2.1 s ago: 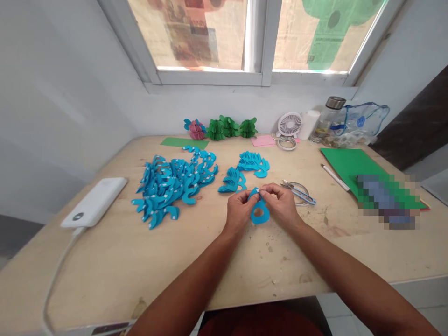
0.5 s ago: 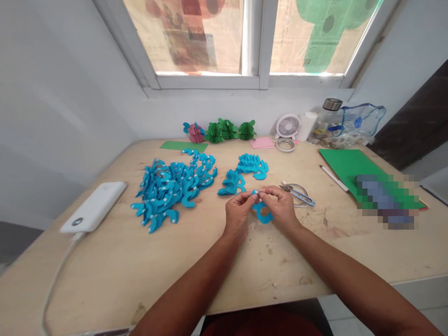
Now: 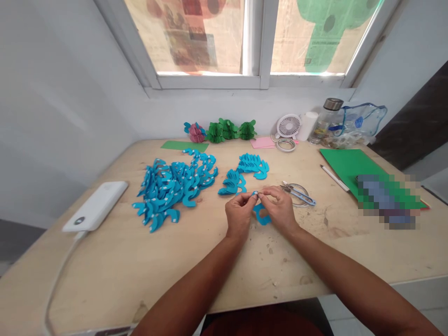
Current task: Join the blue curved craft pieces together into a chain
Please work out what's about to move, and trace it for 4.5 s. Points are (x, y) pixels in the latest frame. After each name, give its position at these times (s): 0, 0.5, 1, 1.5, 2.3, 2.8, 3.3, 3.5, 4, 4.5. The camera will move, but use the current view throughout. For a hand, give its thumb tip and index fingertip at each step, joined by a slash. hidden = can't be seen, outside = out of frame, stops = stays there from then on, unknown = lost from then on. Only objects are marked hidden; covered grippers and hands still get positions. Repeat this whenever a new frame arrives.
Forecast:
blue curved paper piece: (261, 210) (260, 211) (262, 211) (260, 209) (266, 202) (269, 202) (265, 200) (263, 195) stops
small scissors with light blue handles: (299, 194) (299, 194) (299, 194) (299, 194) (299, 194) (299, 194) (299, 194) (295, 192) (289, 188) (288, 188)
left hand: (257, 196)/(258, 196) (256, 196)/(256, 196) (260, 197)/(259, 199) (264, 199)/(262, 199) (269, 204)/(268, 202) (272, 208)/(271, 205) (273, 211)/(269, 206) (268, 206)/(264, 199) stops
right hand: (260, 195)/(257, 197) (261, 196)/(256, 198) (266, 189)/(262, 193) (264, 191)/(265, 194) (269, 185)/(270, 189) (272, 183)/(272, 188) (273, 182)/(271, 187) (286, 175)/(282, 178) (292, 183)/(288, 183) (288, 184)/(287, 186)

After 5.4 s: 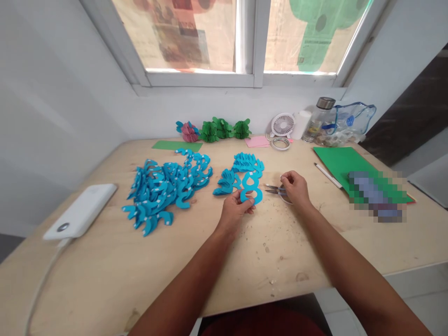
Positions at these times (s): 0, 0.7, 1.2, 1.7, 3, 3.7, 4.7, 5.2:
small scissors with light blue handles: (278, 190) (289, 193) stops
right hand: (282, 178)/(282, 180) (254, 199)/(255, 201) (256, 198)/(255, 200) stops

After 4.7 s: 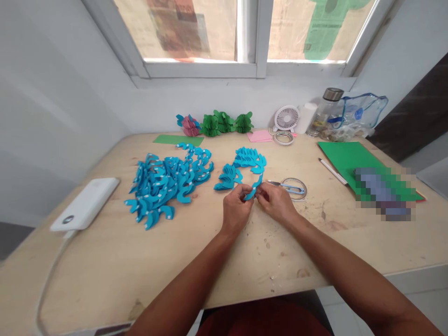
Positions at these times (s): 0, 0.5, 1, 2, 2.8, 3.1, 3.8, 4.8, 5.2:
blue curved paper piece: (255, 187) (254, 183) (257, 183) (255, 185) (256, 190) (258, 189) (257, 193) (253, 206) (254, 205)
left hand: (253, 196)/(254, 194) (252, 193)/(250, 190) (252, 194)/(253, 194) (255, 191)/(250, 184) (256, 195)/(255, 186) (255, 193)/(256, 188) (259, 199)/(260, 187) (255, 192)/(255, 192) (256, 192)/(255, 195)
right hand: (260, 196)/(258, 197) (258, 195)/(259, 194) (256, 195)/(258, 197) (259, 191)/(258, 195) (259, 182)/(263, 194) (262, 181)/(265, 191) (261, 187)/(260, 193) (258, 193)/(258, 200) (259, 187)/(259, 194)

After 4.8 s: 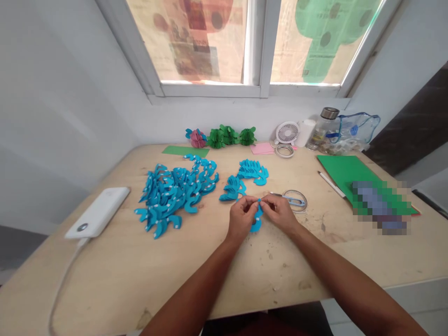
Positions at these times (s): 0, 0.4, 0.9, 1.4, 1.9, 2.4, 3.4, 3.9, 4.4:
blue curved paper piece: (257, 217) (258, 216) (259, 217) (256, 220) (257, 218) (256, 220) (254, 217) (256, 207) (257, 209)

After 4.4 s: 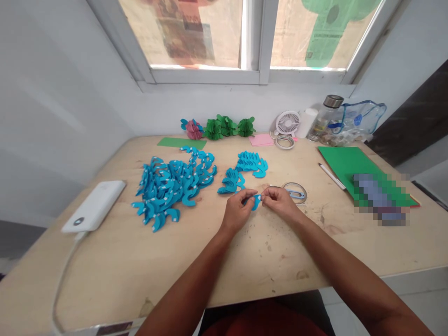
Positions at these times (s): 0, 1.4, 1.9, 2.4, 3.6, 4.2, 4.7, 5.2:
blue curved paper piece: (255, 203) (252, 212) stops
left hand: (253, 199)/(258, 194) (255, 199)/(255, 203) stops

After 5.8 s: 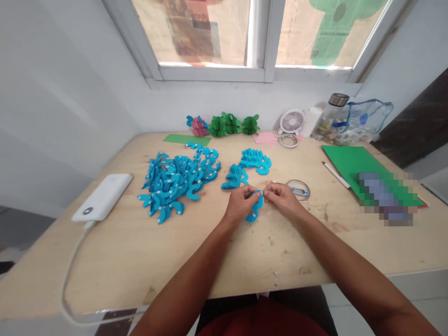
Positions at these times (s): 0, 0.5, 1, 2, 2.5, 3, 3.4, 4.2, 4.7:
blue curved paper piece: (255, 207) (255, 206) (255, 206) (257, 206) (215, 182) (213, 188) stops
left hand: (261, 195)/(261, 198) (260, 193)/(258, 196) (259, 193)/(258, 196) (264, 195)/(262, 198) (218, 177)/(220, 177) (244, 192)/(243, 191) (243, 193)/(245, 193) (242, 186)/(244, 188) (238, 181)/(240, 184)
right hand: (263, 194)/(264, 199) (266, 193)/(264, 194) (264, 194)/(262, 195) (263, 190)/(265, 194) (267, 187)/(264, 187) (276, 180)/(273, 180) (278, 180)/(274, 179) (274, 184)/(268, 182) (270, 186)/(264, 184)

